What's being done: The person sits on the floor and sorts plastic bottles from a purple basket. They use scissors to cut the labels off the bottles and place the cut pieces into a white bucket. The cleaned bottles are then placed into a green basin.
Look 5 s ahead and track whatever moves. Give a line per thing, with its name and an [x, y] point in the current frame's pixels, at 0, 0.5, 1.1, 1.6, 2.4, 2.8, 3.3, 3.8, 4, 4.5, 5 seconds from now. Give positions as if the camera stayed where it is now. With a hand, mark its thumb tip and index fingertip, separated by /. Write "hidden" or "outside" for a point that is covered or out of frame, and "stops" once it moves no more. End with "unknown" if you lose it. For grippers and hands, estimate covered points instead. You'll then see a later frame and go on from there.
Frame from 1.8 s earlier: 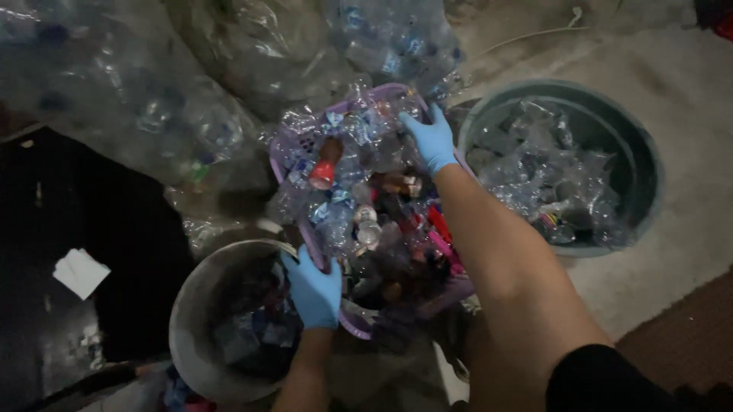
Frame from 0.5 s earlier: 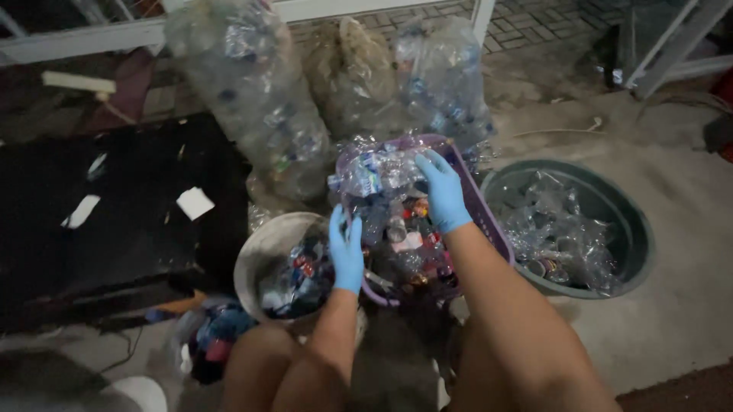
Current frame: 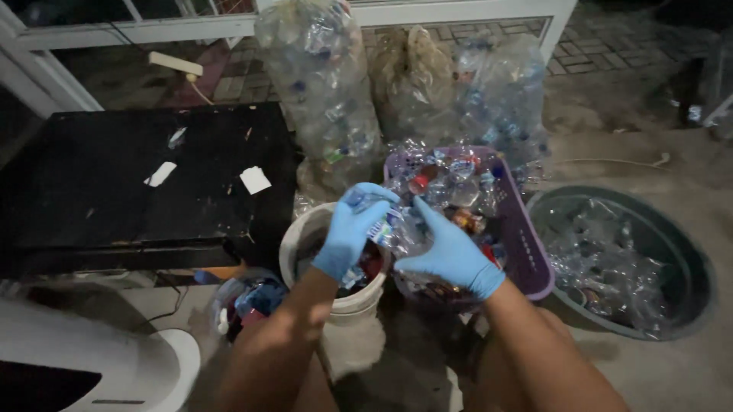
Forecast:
clear plastic water bottle: [389, 224] [379, 210] [398, 193] [377, 209] [377, 212] [382, 203] [392, 209] [394, 211] [386, 205] [342, 188] [346, 190]
black-handled scissors: hidden hidden hidden [428, 285] [428, 264] [422, 230] [422, 231] [422, 234] [422, 238] [433, 256] [422, 288]
blue and white bottle label: [381, 223] [377, 206] [397, 189] [373, 195] [374, 200] [379, 188] [388, 192] [389, 194] [381, 190] [333, 171] [341, 172]
left hand: [391, 208]/[387, 194] [375, 176]/[372, 178] [396, 174]/[401, 173] [382, 187]/[374, 183] [378, 189]/[372, 187] [370, 180]/[379, 179] [386, 192]/[386, 184] [386, 192]/[389, 185] [378, 185]/[382, 178] [332, 172]/[339, 165] [339, 172]/[346, 167]
right hand: [393, 272]/[414, 199] [382, 248]/[399, 228] [388, 231]/[402, 219] [436, 288]/[439, 265] [440, 278]/[438, 271] [429, 231]/[419, 238] [422, 233]/[420, 245] [419, 238]/[419, 250] [415, 245]/[419, 256] [444, 275]/[447, 267] [439, 298]/[440, 298]

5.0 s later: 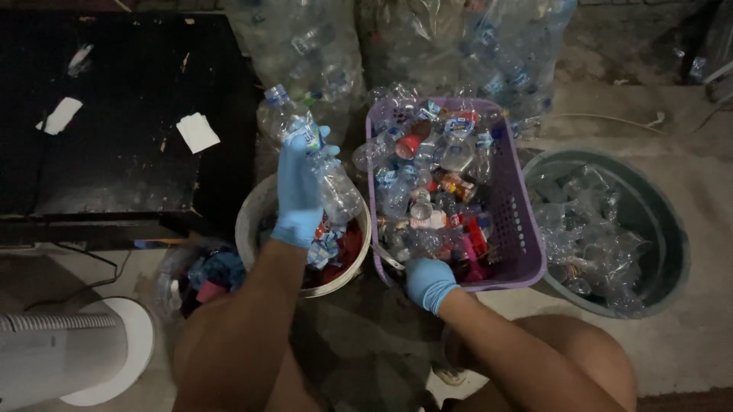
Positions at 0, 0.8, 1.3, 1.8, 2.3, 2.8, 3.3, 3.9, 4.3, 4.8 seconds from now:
clear plastic water bottle: [312, 157] [326, 161] [391, 203] [408, 194] [405, 198] [405, 199] [408, 196] stops
black-handled scissors: [397, 265] [398, 266] [419, 273] stops
blue and white bottle label: [304, 136] [319, 142] [386, 185] [401, 178] [399, 182] stops
left hand: [301, 137]/[311, 129] [319, 144]/[322, 128] [403, 191]/[396, 159] [402, 199]/[398, 188] [390, 191]/[388, 190] [383, 184]/[382, 177] [387, 179]/[386, 176] [395, 182]/[388, 170] [405, 191]/[397, 183] [395, 185]/[392, 182]
right hand: [414, 276]/[416, 274] [418, 269]/[423, 268] [396, 184]/[394, 171] [408, 185]/[419, 177] [409, 185]/[420, 178] [416, 178]/[420, 164] [419, 178]/[430, 159] [389, 210]/[427, 156] [396, 213]/[435, 152] [401, 211]/[426, 153]

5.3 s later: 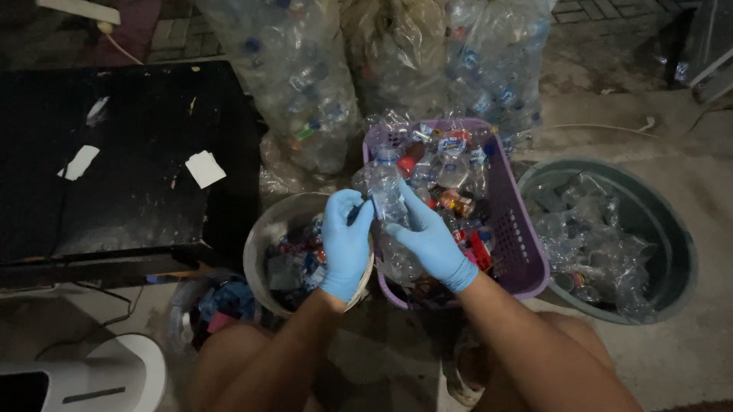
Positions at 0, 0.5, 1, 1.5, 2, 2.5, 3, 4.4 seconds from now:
blue and white bottle label: [378, 206] [374, 207] [371, 206] [375, 205] [377, 204] [376, 209] [376, 212] [323, 238]
left hand: [373, 203]/[363, 195] [367, 203]/[361, 194] [371, 204]/[366, 199] [378, 207]/[375, 198] [381, 202]/[373, 194] [373, 203]/[373, 196] [379, 208]/[379, 202] [327, 226]/[326, 224]
right hand: [384, 232]/[395, 179] [386, 234]/[395, 183] [390, 237]/[395, 180] [405, 235]/[398, 179] [401, 226]/[399, 187] [404, 227]/[398, 199] [409, 208]/[408, 176] [385, 216]/[406, 170]

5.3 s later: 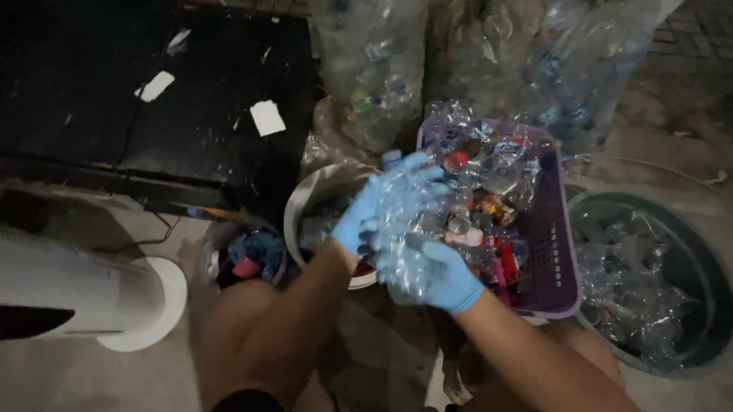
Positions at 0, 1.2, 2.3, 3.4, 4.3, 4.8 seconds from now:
clear plastic water bottle: [402, 227] [407, 207] [395, 207] [495, 170] [664, 309] [658, 313]
left hand: [376, 176]/[422, 155] [429, 175]/[412, 172] [411, 172]/[406, 176] [445, 162]/[429, 157] [434, 234]/[424, 209] [436, 239]/[418, 211]
right hand: [420, 241]/[390, 226] [396, 238]/[406, 220] [384, 230]/[389, 228] [491, 196]/[492, 182] [644, 305]/[644, 322] [662, 318]/[664, 325]

